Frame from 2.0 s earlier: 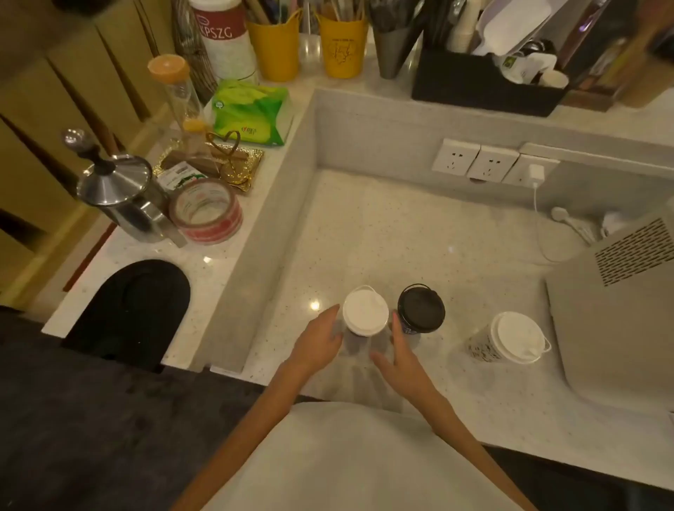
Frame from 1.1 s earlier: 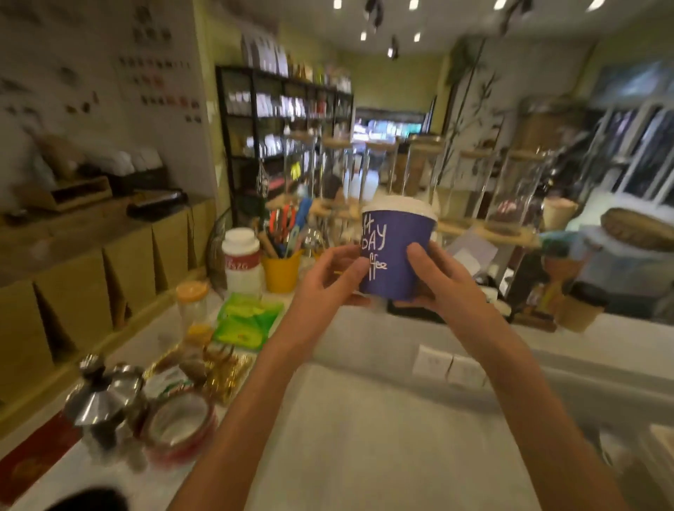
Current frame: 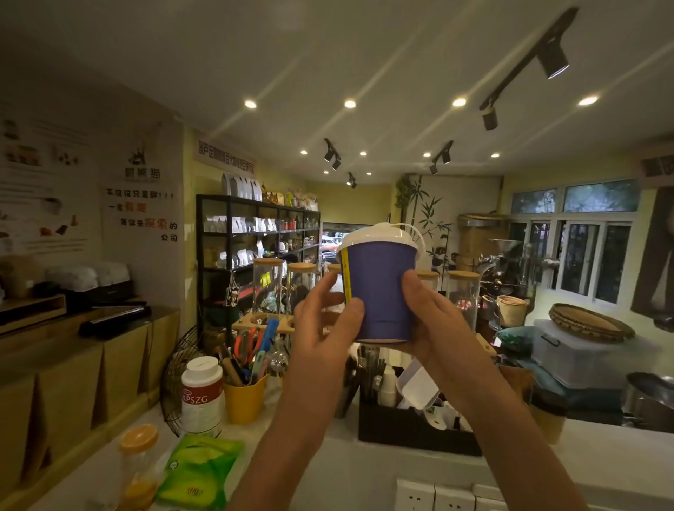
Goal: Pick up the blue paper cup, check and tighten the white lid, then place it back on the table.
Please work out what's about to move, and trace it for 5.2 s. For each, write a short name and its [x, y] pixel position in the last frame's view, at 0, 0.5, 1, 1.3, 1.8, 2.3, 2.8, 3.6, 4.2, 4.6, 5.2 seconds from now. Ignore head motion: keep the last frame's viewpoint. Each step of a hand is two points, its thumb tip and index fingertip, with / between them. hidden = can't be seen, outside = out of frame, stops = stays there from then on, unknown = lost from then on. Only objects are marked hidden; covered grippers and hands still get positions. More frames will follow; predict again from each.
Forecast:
blue paper cup with white lid: [379, 286] [369, 285] [368, 306] [371, 321] [349, 313] [313, 352] [330, 391] [326, 406] [332, 479] [332, 471] [342, 500]
left hand: [363, 305]/[344, 265] [383, 312]/[336, 258] [396, 327]/[338, 279] [411, 342]/[349, 283] [339, 336]/[329, 304] [342, 384]/[281, 328] [351, 424]/[300, 348] [364, 444]/[297, 358] outside/[356, 440] outside/[343, 421] outside/[378, 477]
right hand: [403, 274]/[375, 273] [387, 281]/[366, 268] [414, 294]/[374, 292] [412, 304]/[367, 308] [362, 288]/[342, 300] [378, 336]/[364, 311] [374, 362]/[367, 329] [378, 335]/[361, 326] [367, 351]/[346, 352] [382, 362]/[358, 372] [414, 384]/[365, 417]

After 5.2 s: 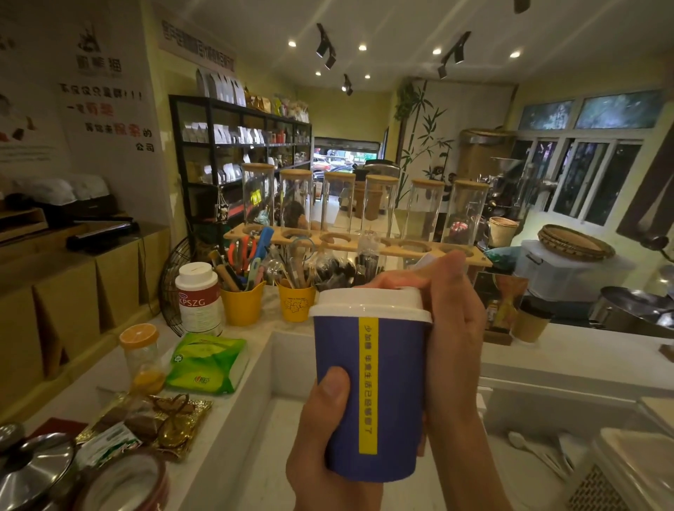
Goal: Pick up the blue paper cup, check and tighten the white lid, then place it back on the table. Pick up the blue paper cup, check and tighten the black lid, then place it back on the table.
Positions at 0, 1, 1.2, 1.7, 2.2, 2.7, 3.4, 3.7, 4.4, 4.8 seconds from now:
blue paper cup with white lid: [372, 381] outside outside outside stops
blue paper cup with black lid: hidden outside outside outside outside [419, 337] [406, 358] [389, 362] [374, 360] [366, 342]
left hand: [359, 411]/[395, 363] outside outside outside outside/[405, 475] [415, 316]/[411, 316] [393, 352]/[395, 348] [398, 374]/[359, 326] [358, 362]/[334, 320] [350, 367]/[326, 320]
right hand: [445, 268]/[388, 300] outside outside outside [444, 502]/[437, 456] [443, 335]/[454, 281] [435, 349]/[396, 352] [416, 357]/[402, 336] [408, 351]/[381, 350] [407, 351]/[377, 333]

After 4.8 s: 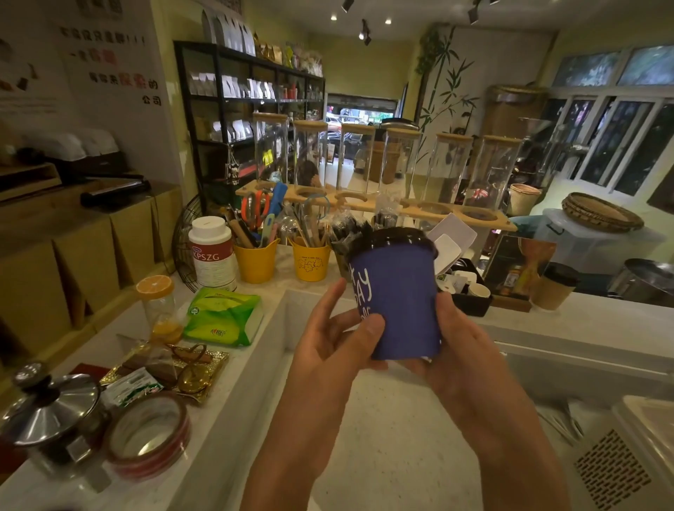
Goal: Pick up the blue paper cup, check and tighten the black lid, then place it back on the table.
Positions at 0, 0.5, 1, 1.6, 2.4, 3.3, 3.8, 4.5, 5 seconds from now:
blue paper cup with black lid: [396, 295] [389, 299] [367, 328] [379, 354] [418, 399] [428, 389] [462, 389] [462, 402] [483, 453]
left hand: [379, 320]/[351, 273] [376, 340]/[346, 275] [393, 346]/[334, 276] [408, 408]/[378, 316] [424, 441]/[412, 340] [439, 450]/[415, 342] [472, 450]/[465, 334] [476, 432]/[436, 339] [487, 502]/[466, 381]
right hand: [443, 305]/[405, 288] [422, 333]/[404, 279] [408, 320]/[388, 283] [419, 331]/[399, 301] [437, 312]/[423, 298] [459, 328]/[423, 312] unknown

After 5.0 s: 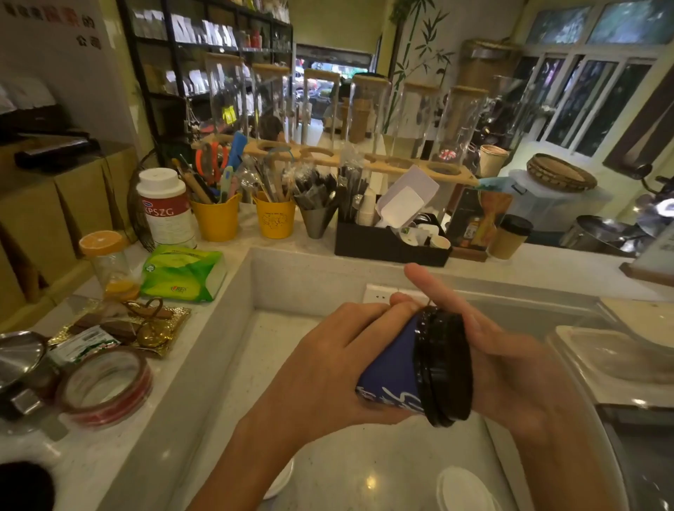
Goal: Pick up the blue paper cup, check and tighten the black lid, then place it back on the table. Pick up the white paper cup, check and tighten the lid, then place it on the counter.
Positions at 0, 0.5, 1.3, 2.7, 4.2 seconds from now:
blue paper cup with black lid: [417, 366] [431, 394] [330, 484] hidden [502, 481]
white jasmine-print paper cup with white lid: [465, 492] [465, 492] [465, 492] [546, 297] [579, 288]
left hand: [422, 408]/[407, 306] [438, 430]/[416, 345] [336, 510]/[323, 481] [527, 276]/[483, 265] [590, 332]/[521, 267]
right hand: [453, 322]/[407, 272] [452, 352]/[416, 328] [347, 482]/[349, 451] [569, 256]/[576, 218] [641, 278]/[587, 242]

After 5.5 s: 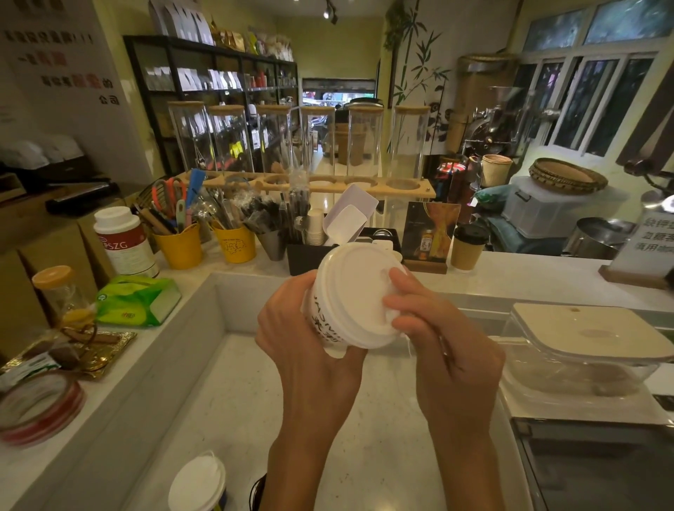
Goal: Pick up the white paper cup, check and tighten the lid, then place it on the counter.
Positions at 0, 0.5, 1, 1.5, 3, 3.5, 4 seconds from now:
white jasmine-print paper cup with white lid: [357, 297] [340, 312] [360, 309] [410, 334] [382, 499] [382, 484] [416, 251]
right hand: [409, 305]/[393, 293] [462, 277]/[439, 272] [481, 287]/[453, 279] [526, 288]/[463, 294] outside/[399, 472] outside/[399, 456] [416, 277]/[435, 241]

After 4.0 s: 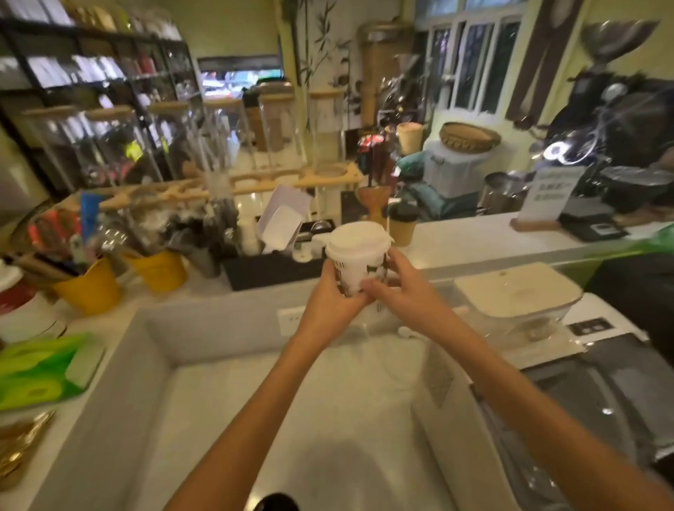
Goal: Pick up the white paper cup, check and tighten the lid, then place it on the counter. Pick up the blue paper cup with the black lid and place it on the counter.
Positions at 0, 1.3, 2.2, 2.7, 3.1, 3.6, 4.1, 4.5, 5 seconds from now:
blue paper cup with black lid: [276, 504] [276, 504] [276, 504] [276, 504] outside [320, 431] [477, 166] [475, 234] [462, 223]
white jasmine-print paper cup with white lid: [358, 258] [436, 212] [432, 221] stops
left hand: [382, 286]/[349, 249] [440, 229]/[423, 222] [429, 240]/[424, 252] [262, 392]/[264, 396] outside [310, 441]/[302, 395] [468, 175]/[449, 157] [480, 247]/[473, 227] [468, 242]/[451, 218]
right hand: [362, 280]/[373, 239] [433, 226]/[440, 209] [465, 222]/[462, 230] [319, 362]/[316, 369] outside/[267, 507] [330, 453]/[334, 389] [496, 163]/[495, 128] [483, 242]/[484, 222] [468, 234]/[473, 211]

